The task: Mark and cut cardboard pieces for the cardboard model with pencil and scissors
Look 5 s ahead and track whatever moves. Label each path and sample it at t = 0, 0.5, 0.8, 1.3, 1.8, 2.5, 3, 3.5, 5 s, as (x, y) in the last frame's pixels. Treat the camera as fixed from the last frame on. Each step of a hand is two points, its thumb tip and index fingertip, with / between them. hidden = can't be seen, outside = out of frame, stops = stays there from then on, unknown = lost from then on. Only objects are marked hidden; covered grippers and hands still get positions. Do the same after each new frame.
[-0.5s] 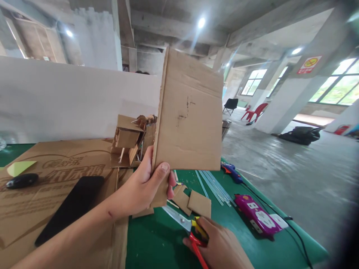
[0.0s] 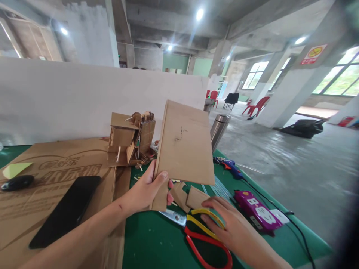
large notched cardboard sheet: (185, 146) (174, 150) (174, 151) (174, 161) (176, 163) (176, 163) (176, 163) (176, 163) (197, 180)
red and yellow scissors: (190, 224) (188, 212) stops
small cardboard square: (197, 199) (196, 192) (200, 188) (202, 183) (203, 183) (182, 202) (178, 202) (172, 199) (170, 204)
small cardboard square: (142, 209) (142, 209) (142, 209) (142, 209) (141, 199) (166, 212) (168, 215) (165, 213) (165, 210)
left hand: (171, 171)/(167, 170) (163, 173)/(160, 171) (161, 176)/(158, 172) (156, 176)/(156, 170) (141, 211)/(144, 190) (162, 228)/(170, 190) (155, 225)/(173, 193) (155, 226)/(169, 192) (151, 222)/(163, 188)
right hand: (202, 214)/(198, 207) (192, 195)/(191, 186) (200, 181)/(200, 182) (206, 177)/(207, 176) (208, 178)/(209, 179) (178, 198)/(177, 196) (173, 201)/(162, 194) (171, 204)/(161, 191) (185, 223)/(183, 221)

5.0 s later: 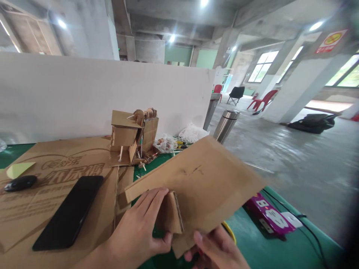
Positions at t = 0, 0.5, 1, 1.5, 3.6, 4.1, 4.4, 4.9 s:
large notched cardboard sheet: (205, 183) (181, 202) (181, 202) (181, 202) (223, 229) (197, 221) (193, 212) (193, 206)
red and yellow scissors: (229, 232) (229, 232) (206, 240) (213, 240) (189, 175) stops
yellow pencil with purple dots: hidden hidden hidden hidden (218, 155) (237, 231) (213, 239) (217, 236)
small cardboard square: (170, 213) (160, 220) (160, 217) (164, 219) (180, 260) (174, 247) (170, 247) (170, 229)
left hand: (156, 227)/(168, 192) (150, 237)/(160, 204) (153, 234)/(160, 202) (162, 243)/(167, 198) outside/(189, 247) outside/(182, 228) outside/(178, 229) (149, 245)/(147, 193)

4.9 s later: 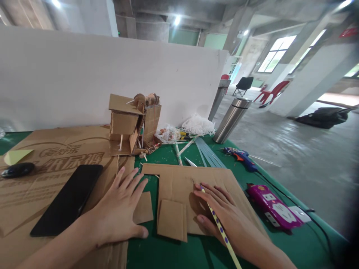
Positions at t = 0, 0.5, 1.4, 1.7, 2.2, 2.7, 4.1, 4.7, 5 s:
large notched cardboard sheet: (196, 198) (197, 207) stops
yellow pencil with purple dots: (220, 228) (215, 236) (193, 242) (193, 243) (199, 245) (198, 246) (262, 242) (229, 206) (226, 209)
small cardboard square: (172, 220) (166, 229) stops
left hand: (149, 234)/(148, 184) (169, 264)/(169, 208) (150, 260)/(160, 204) (154, 264)/(161, 211) (153, 257)/(161, 215) (153, 256)/(160, 214) (150, 251)/(170, 220) stops
right hand: (199, 214)/(193, 195) (198, 228)/(188, 204) (178, 254)/(171, 220) (174, 256)/(169, 221) (198, 250)/(174, 217) (191, 250)/(173, 218) (190, 201)/(188, 210) (182, 193)/(193, 214) (182, 196)/(194, 217)

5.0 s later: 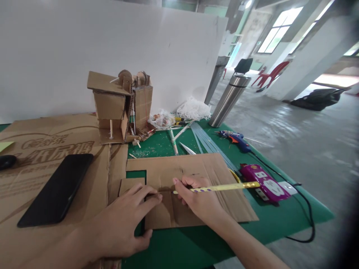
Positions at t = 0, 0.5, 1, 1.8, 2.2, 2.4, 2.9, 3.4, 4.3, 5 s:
yellow pencil with purple dots: (218, 188) (215, 188) (211, 185) (222, 186) (217, 190) (217, 191) (217, 189) (213, 191) (211, 195) (209, 199)
right hand: (175, 179)/(186, 198) (173, 180)/(185, 199) (174, 183)/(187, 200) (186, 173)/(182, 195) (180, 179)/(189, 198) (181, 181)/(191, 200) (182, 181)/(192, 198) (181, 188)/(194, 204) (180, 196)/(198, 209) (179, 203)/(198, 213)

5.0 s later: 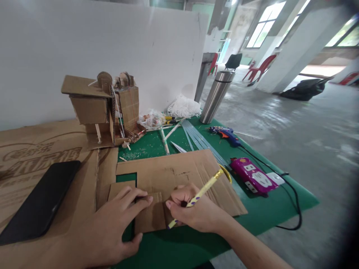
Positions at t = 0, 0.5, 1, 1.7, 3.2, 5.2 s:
yellow pencil with purple dots: (196, 198) (198, 196) (204, 189) (201, 189) (223, 208) hidden
small cardboard square: (150, 213) (150, 213) (148, 213) (149, 213) (128, 177) (139, 186)
left hand: (132, 230)/(153, 202) (131, 229)/(153, 202) (132, 229)/(153, 201) (133, 230)/(154, 202) (123, 193)/(124, 167) (135, 206)/(131, 184)
right hand: (168, 204)/(185, 213) (168, 201)/(186, 212) (169, 179)/(178, 197) (169, 189)/(183, 204) (178, 185)/(172, 203) unknown

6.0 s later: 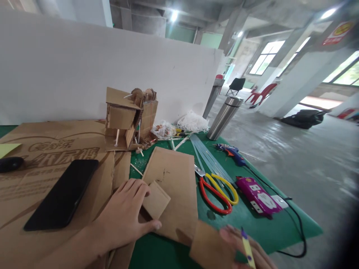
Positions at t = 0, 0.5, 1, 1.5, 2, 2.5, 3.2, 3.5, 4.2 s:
yellow pencil with purple dots: hidden (227, 221) (223, 214) (215, 196) (204, 179) (205, 223) (213, 224) (213, 225) (225, 227)
small cardboard square: (156, 200) (155, 203) (158, 208) (163, 218) (179, 218) (186, 220) (194, 223) stops
small cardboard rectangle: hidden (199, 198) (201, 182) (198, 176) (192, 164) (188, 162) stops
left hand: (156, 221)/(149, 200) (161, 227)/(154, 185) (162, 241)/(157, 189) (162, 236)/(162, 198) (195, 246)/(176, 207) (164, 245)/(168, 188) (179, 243)/(180, 222) (180, 243)/(186, 225) (180, 241)/(188, 225)

